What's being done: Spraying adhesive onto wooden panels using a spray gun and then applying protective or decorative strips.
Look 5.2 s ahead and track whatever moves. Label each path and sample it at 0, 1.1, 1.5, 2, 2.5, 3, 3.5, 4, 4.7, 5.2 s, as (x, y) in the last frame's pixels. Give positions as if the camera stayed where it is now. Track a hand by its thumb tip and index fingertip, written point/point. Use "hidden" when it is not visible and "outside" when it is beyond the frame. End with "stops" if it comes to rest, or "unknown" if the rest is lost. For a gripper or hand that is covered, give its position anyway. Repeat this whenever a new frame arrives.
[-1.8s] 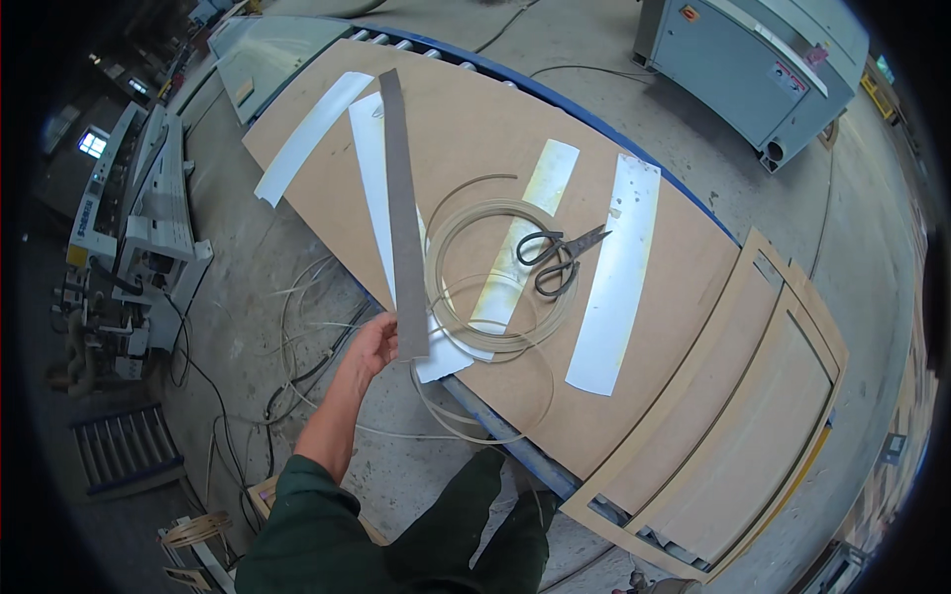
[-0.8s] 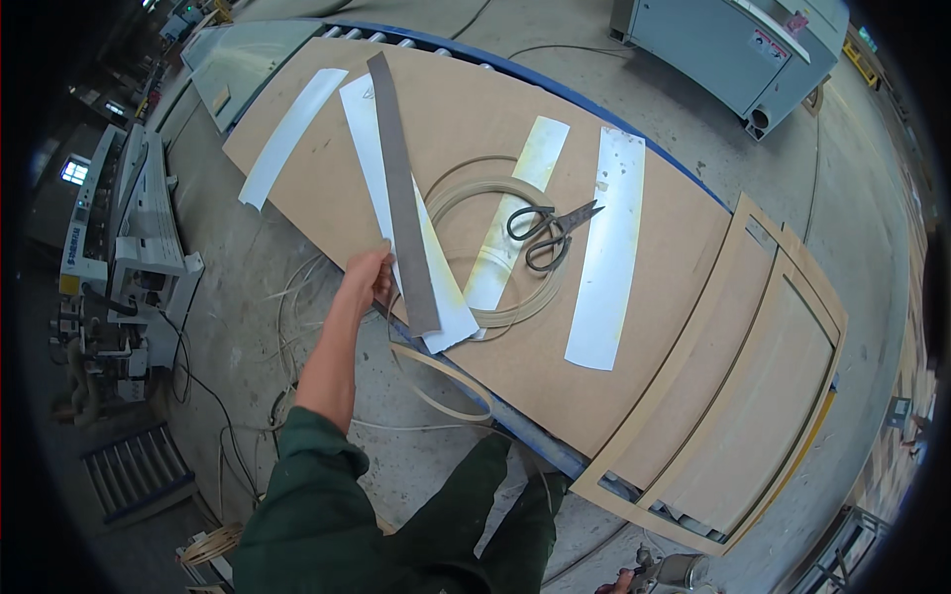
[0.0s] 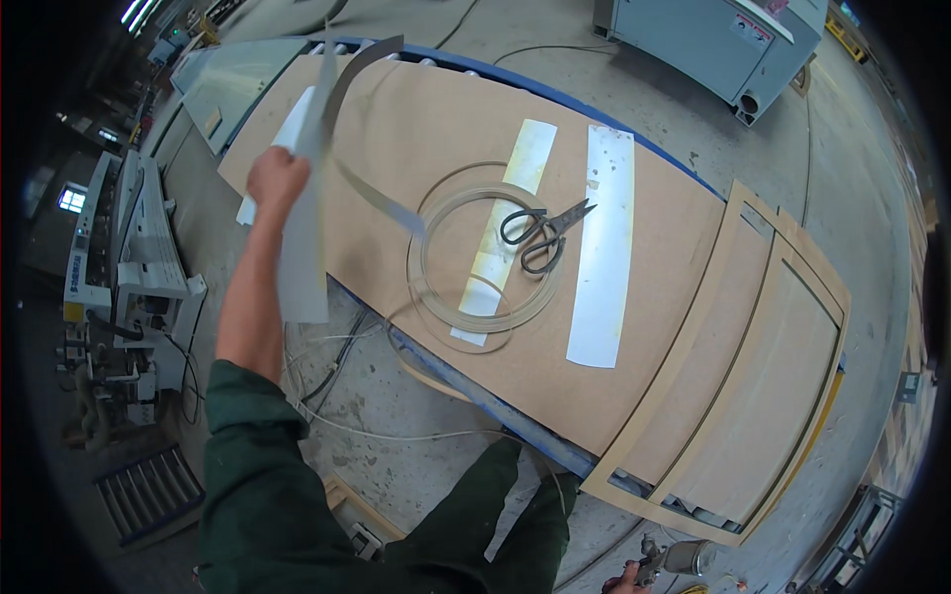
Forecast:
metal spray gun with cup: (666, 560) (662, 362) (540, 316) (591, 309) (671, 487) outside outside outside outside outside
long wide white strip: (308, 200) (431, 285) (449, 331) (337, 274) (870, 300) (796, 540) (778, 404) (796, 393) (799, 436) (796, 437)
narrow dark brown strip: (339, 92) (415, 148) (456, 215) hidden hidden hidden hidden hidden hidden hidden
long narrow yellowed white strip: (361, 184) (466, 317) (473, 309) (507, 268) (517, 321) stops
left hand: (294, 161)/(287, 168) (414, 340)/(396, 343) (435, 371)/(425, 376) (268, 309)/(262, 313) (664, 438)/(706, 439) (780, 515)/(789, 513) (826, 328)/(826, 315) (795, 402)/(779, 403) (806, 426)/(806, 423) (787, 450)/(782, 449)
right hand: (632, 563)/(642, 559) (573, 404)/(604, 374) (504, 343)/(507, 341) (534, 336)/(538, 332) (629, 507)/(629, 491) outside outside outside outside outside

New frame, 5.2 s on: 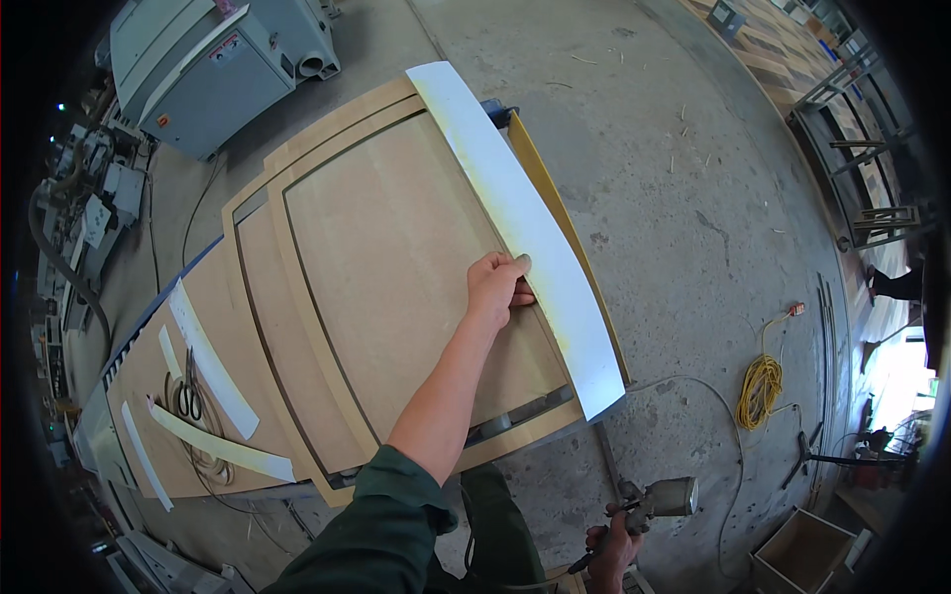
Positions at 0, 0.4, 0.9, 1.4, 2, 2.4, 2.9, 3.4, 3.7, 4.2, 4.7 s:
metal spray gun with cup: (645, 505) (642, 505) (640, 503) (639, 502) (634, 425) (610, 403) (649, 396) (661, 387) (643, 402) (638, 398) (631, 395)
long wide white strip: (530, 230) (536, 238) (535, 237) (539, 241) (546, 262) (529, 249) (518, 274) stops
speckled wide white strip: (210, 364) (210, 364) (210, 364) (210, 364) (210, 364) (210, 364) (210, 364) (204, 364) (214, 358) (175, 360) (406, 486)
left hand: (528, 257)/(517, 266) (526, 265)/(514, 278) (525, 270)/(516, 283) (527, 270)/(513, 275) (524, 269)/(510, 276) (524, 266)/(513, 278) (253, 449)/(247, 441) (231, 384)/(219, 389) (247, 370)/(219, 375) (185, 386)/(182, 388) (331, 510)/(341, 495)
right hand: (621, 511)/(617, 510) (619, 512)/(614, 512) (616, 511)/(610, 512) (613, 512)/(609, 512) (600, 449)/(591, 449) (585, 425)/(587, 430) (627, 402)/(627, 401) (640, 393)/(641, 396) (621, 409)/(615, 415) (609, 412)/(607, 419) (598, 412)/(595, 420)

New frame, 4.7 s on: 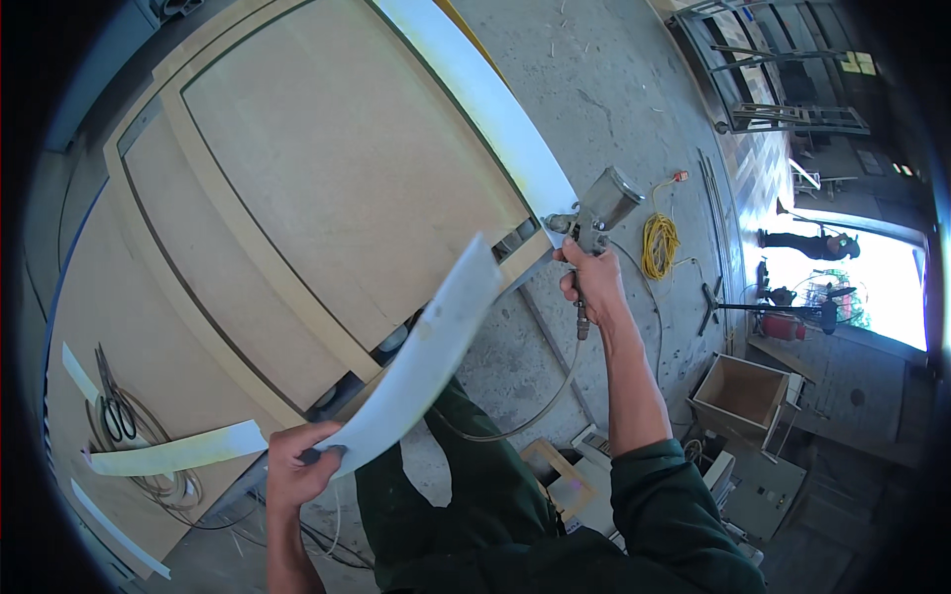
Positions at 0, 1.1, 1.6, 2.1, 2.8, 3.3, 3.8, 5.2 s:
speckled wide white strip: (423, 364) (467, 375) (456, 355) (457, 353) (484, 353) (447, 339) stops
left hand: (333, 454)/(336, 428) (403, 413)/(412, 390) (405, 397)/(409, 369) (406, 392)/(411, 370) (445, 411)/(442, 389) (418, 374)/(408, 346) (450, 381)/(446, 343) (457, 382)/(447, 343)

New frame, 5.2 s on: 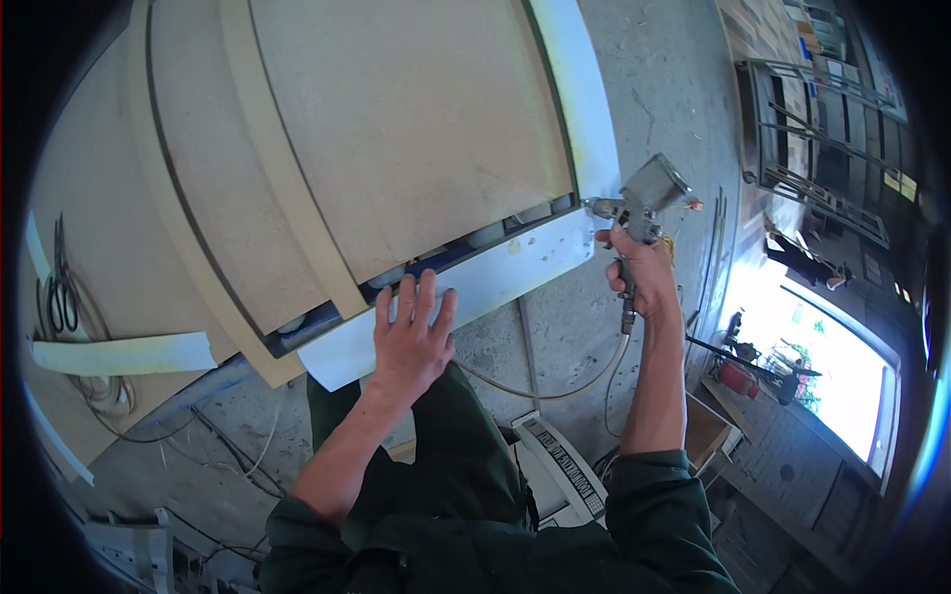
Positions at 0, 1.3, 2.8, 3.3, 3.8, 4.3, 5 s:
metal spray gun with cup: (639, 208) (700, 370) hidden outside outside outside outside
speckled wide white strip: (456, 294) (460, 274) (420, 290) (447, 300) stops
left hand: (446, 337)/(452, 293) (482, 302)/(463, 267) (489, 264)/(446, 267) (549, 250)/(468, 278) (565, 247)/(482, 274) (574, 241)/(489, 271) (576, 241)/(490, 270)
right hand: (617, 225)/(611, 231) (676, 387)/(660, 380) (886, 129)/(878, 102) (791, 2)/outside outside outside outside

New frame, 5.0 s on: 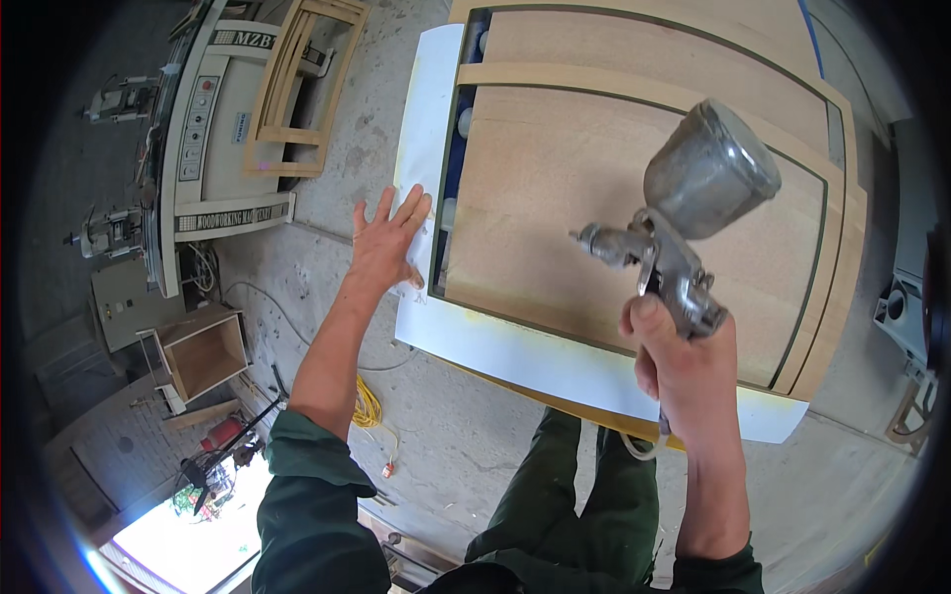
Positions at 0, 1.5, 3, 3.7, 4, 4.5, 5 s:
metal spray gun with cup: (676, 238) (709, 230) (665, 326) (742, 227) (721, 276) (675, 372) (749, 265)
right hand: (646, 288)/(636, 327) (671, 276)/(659, 296) (627, 399)/(626, 405) (709, 265)/(687, 282) (688, 331)/(672, 351) (631, 443)/(634, 445) (710, 314)/(696, 289)

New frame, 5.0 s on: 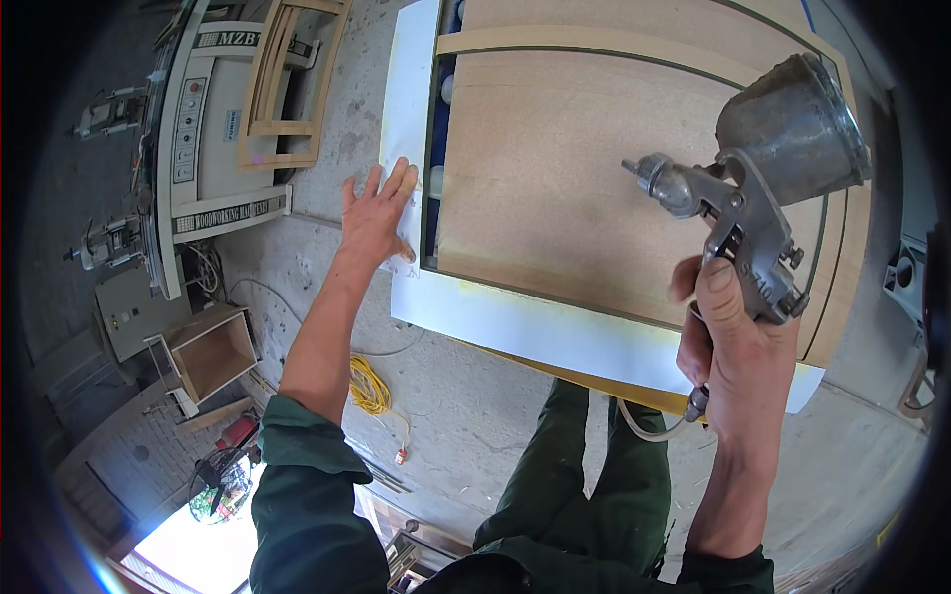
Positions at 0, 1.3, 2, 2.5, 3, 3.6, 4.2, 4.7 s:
metal spray gun with cup: (750, 200) (712, 319) (745, 234) (756, 209) (690, 348) (758, 226) (689, 389) (733, 437)
left hand: (397, 262)/(413, 170) (395, 262)/(412, 169) (396, 262)/(412, 171) (396, 261)/(412, 171) (396, 262)/(411, 170) (396, 261)/(412, 171) (395, 262)/(408, 170) (404, 270)/(407, 246)
right hand: (712, 254)/(695, 233) (671, 398)/(664, 408) (713, 300)/(695, 314) (725, 265)/(705, 232) (641, 426)/(641, 420) (723, 283)/(702, 261) (636, 475)/(639, 449) (698, 493)/(686, 462)

